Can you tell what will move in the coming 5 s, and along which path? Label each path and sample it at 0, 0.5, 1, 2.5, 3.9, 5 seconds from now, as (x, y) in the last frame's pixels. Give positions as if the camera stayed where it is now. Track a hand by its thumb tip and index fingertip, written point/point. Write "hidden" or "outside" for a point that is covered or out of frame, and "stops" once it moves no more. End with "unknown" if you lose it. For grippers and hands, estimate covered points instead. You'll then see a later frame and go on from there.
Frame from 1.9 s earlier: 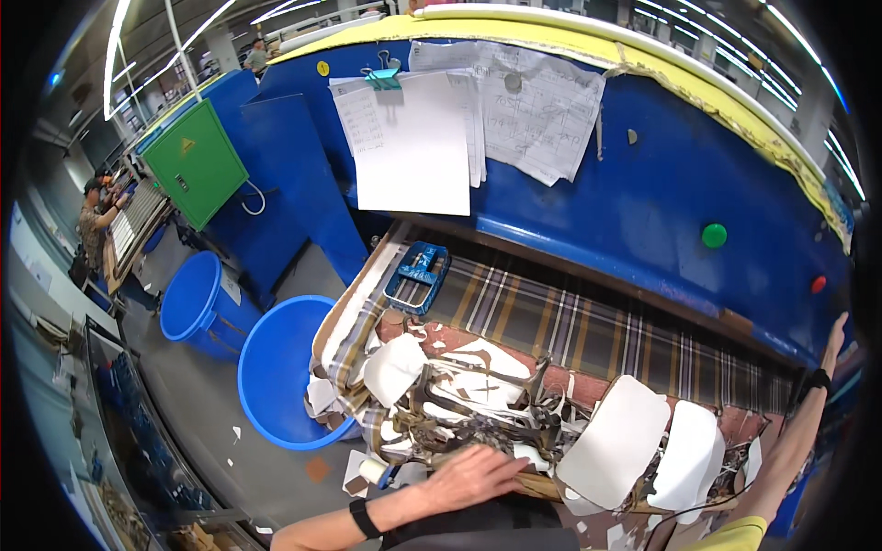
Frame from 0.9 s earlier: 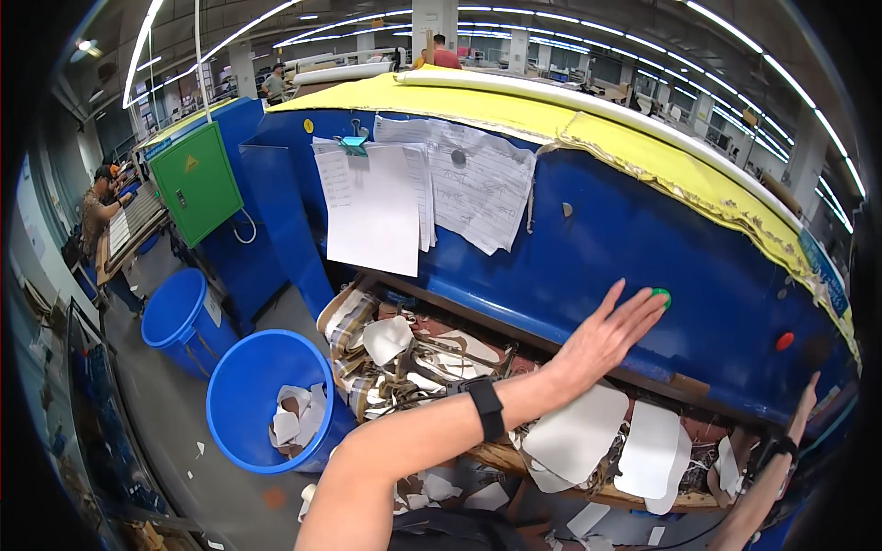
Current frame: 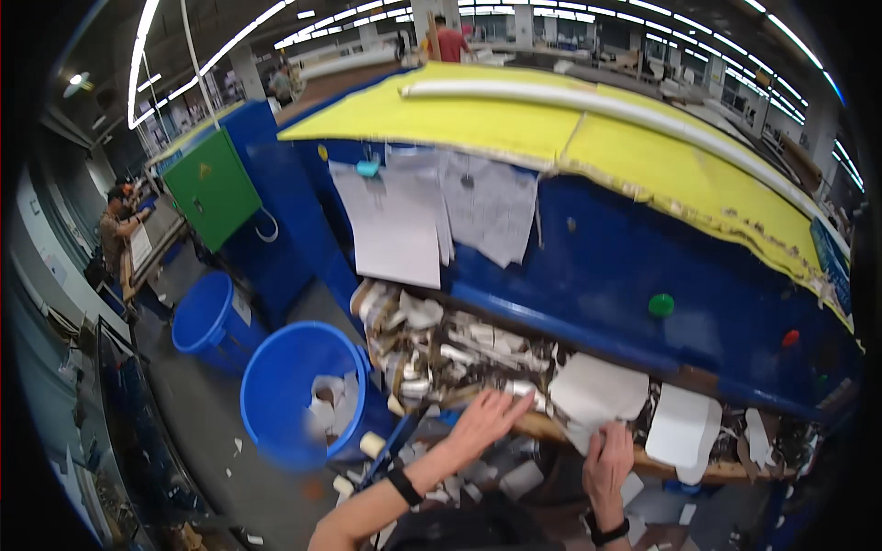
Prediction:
blue rectangular cutting die: (430, 269) (430, 269) (430, 269) (399, 365) (388, 371) (399, 379)
sliding press tray covered with plaid fabric: (544, 355) (557, 352) (507, 396) (513, 458) stops
left hand: (505, 419)/(532, 389) (508, 406)/(539, 376) (393, 497)/(411, 454) (355, 392)/(361, 353) (358, 399)/(366, 379) (356, 399)/(349, 345)
right hand: (597, 436)/(602, 432) (607, 417)/(611, 424) (594, 466)/(594, 479) (371, 394)/(375, 383) (388, 414)/(388, 405) (397, 369)/(424, 360)

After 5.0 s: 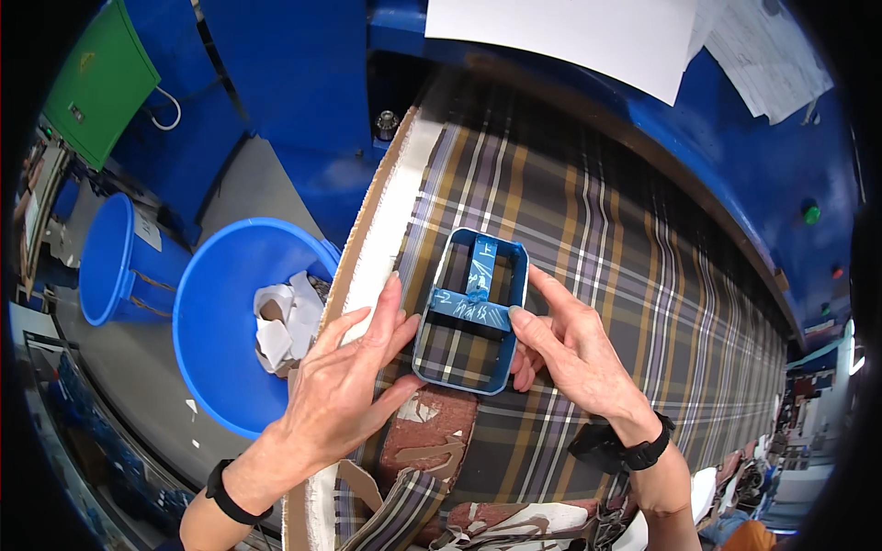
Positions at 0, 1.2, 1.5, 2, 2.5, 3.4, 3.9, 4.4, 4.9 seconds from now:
blue rectangular cutting die: (471, 311) (476, 266) (577, 371) (577, 371) hidden hidden hidden (491, 499) hidden
sliding press tray covered with plaid fabric: (627, 372) (627, 372) (627, 372) (626, 406) (683, 411) (685, 426) (674, 466) outside outside
left hand: (410, 380)/(394, 273) (410, 345)/(429, 295) outside/(508, 510) outside/(611, 524) (656, 537)/(690, 498) (570, 529)/(623, 510) outside (395, 413)/(406, 335) outside/(397, 461)
right hand: (517, 313)/(524, 273) (439, 362)/(456, 338) (700, 429)/(698, 382) (800, 404)/(791, 407) (795, 447)/(788, 447) (682, 509)/(675, 513) (656, 539)/(653, 539) (468, 440)/(493, 420) outside

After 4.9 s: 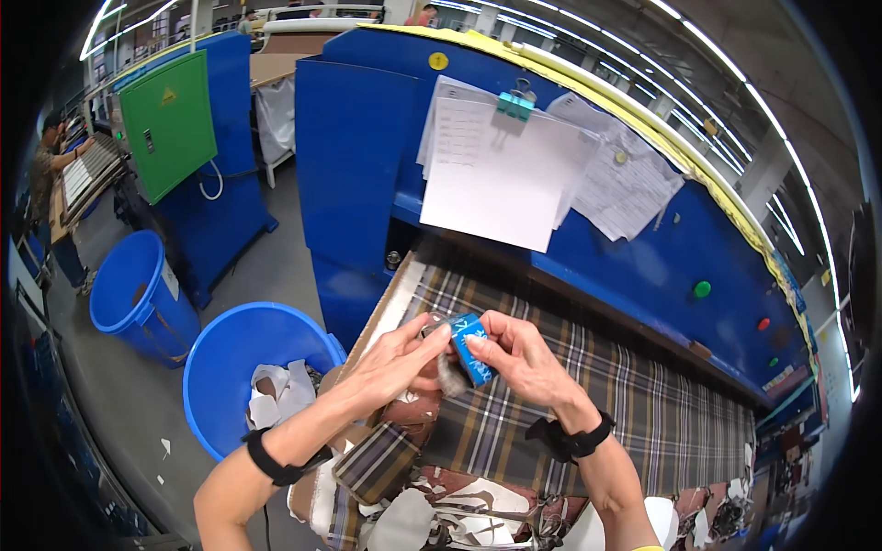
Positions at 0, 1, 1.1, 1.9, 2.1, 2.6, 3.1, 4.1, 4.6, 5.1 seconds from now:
blue rectangular cutting die: (469, 350) (714, 160) stops
stack of cut plaid fabric pieces: (375, 461) (404, 419) (416, 426) (375, 471) (368, 462) (387, 449) (389, 444) stops
left hand: (445, 338)/(423, 320) (376, 457)/(340, 402) (385, 460)/(350, 405) (356, 482)/(350, 433) (353, 484)/(333, 428) (333, 460)/(316, 411) (354, 457)/(343, 410) stops
right hand: (468, 336)/(463, 345) (467, 460)/(458, 380) (453, 475)/(446, 395) (382, 517)/(390, 449) (389, 485)/(385, 441) (450, 431)/(444, 411) (388, 452)/(402, 454) (381, 457)/(401, 453) (381, 459)/(402, 456) (375, 464)/(398, 458)

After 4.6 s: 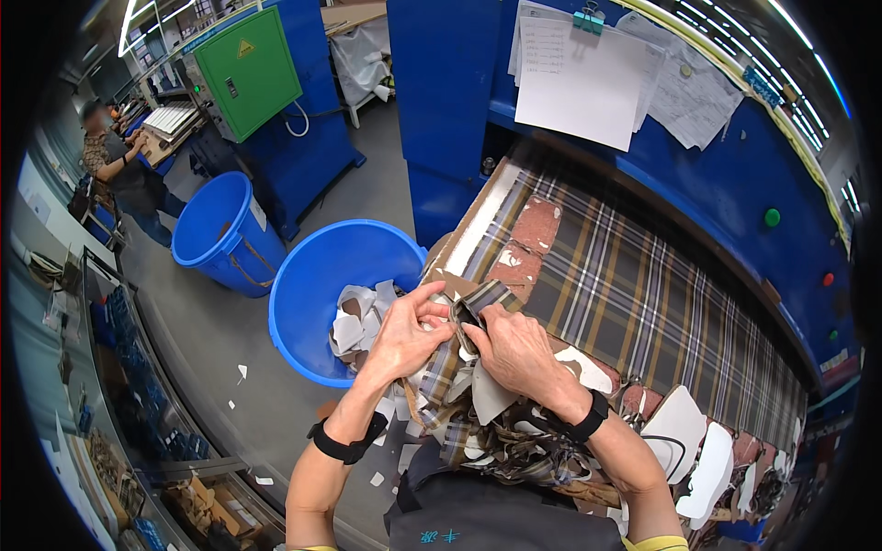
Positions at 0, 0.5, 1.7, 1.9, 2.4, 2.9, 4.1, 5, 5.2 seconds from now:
stack of cut plaid fabric pieces: (481, 313) (481, 311) (554, 302) (560, 298) (628, 319) (615, 447) outside (314, 547) (312, 547)
left hand: (452, 329)/(441, 285) (448, 328)/(441, 285) (532, 315)/(547, 279) (537, 309)/(549, 279) (618, 302)/(601, 276) (485, 482)/(441, 438) outside outside outside
right hand: (471, 327)/(491, 329) (465, 332)/(487, 330) (564, 313)/(570, 296) (574, 313)/(577, 303) (643, 323)/(625, 307) (650, 432)/(625, 405) outside (296, 529)/(316, 533) (301, 537)/(308, 537)

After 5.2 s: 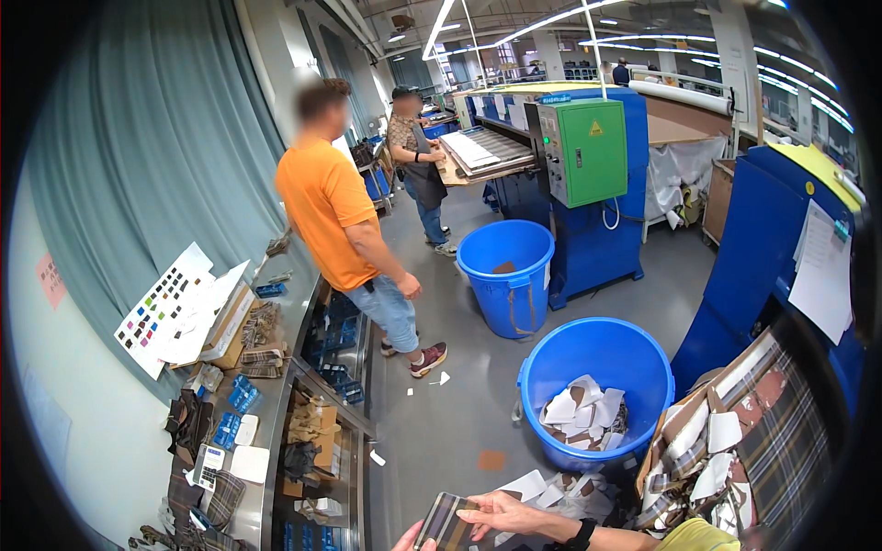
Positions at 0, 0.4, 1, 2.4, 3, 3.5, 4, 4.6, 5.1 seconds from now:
stack of cut plaid fabric pieces: (449, 526) (436, 519) (449, 540) (455, 530) (503, 489) (538, 503) (567, 497) stops
left hand: (434, 542)/(420, 522) (466, 535)/(433, 508) (443, 542)/(443, 521) (454, 533)/(452, 513) outside outside (431, 550)/(427, 546) (434, 541)/(429, 535) (434, 542)/(429, 535)
right hand: (460, 513)/(452, 517) (449, 508)/(446, 500) (447, 527)/(446, 528) (446, 506)/(463, 520) (508, 459)/(512, 471) (559, 475)/(558, 488) (592, 477)/(585, 482) (593, 472)/(589, 475) (585, 473)/(579, 478)

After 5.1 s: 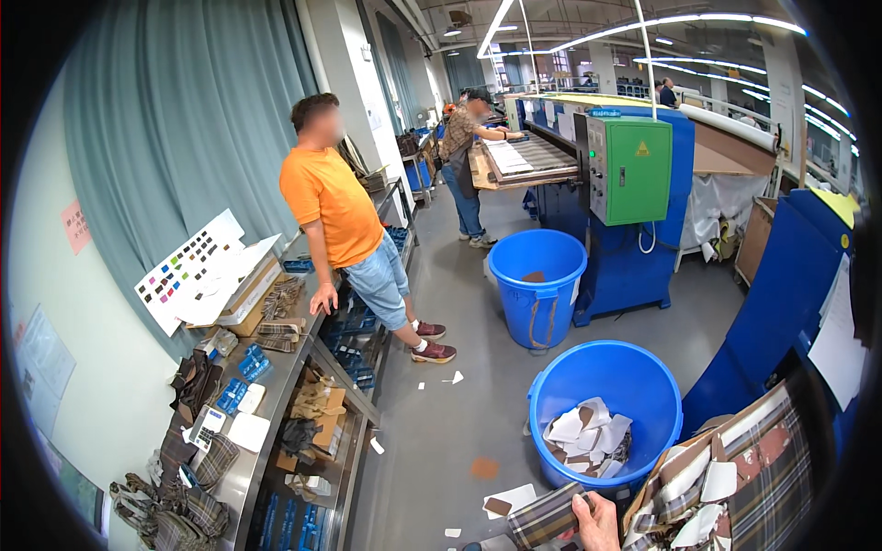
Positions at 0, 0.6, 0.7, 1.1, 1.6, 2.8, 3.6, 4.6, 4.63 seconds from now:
stack of cut plaid fabric pieces: (547, 515) (550, 516) (548, 517) (531, 522) outside outside hidden hidden hidden
left hand: (411, 540)/(408, 531) (409, 550)/(403, 540) outside/(396, 544) outside outside outside outside unknown
right hand: (576, 498)/(569, 503) (578, 500)/(571, 506) (578, 501)/(572, 506) (555, 504)/(549, 513) outside (226, 534)/(238, 542) (242, 547)/outside outside outside

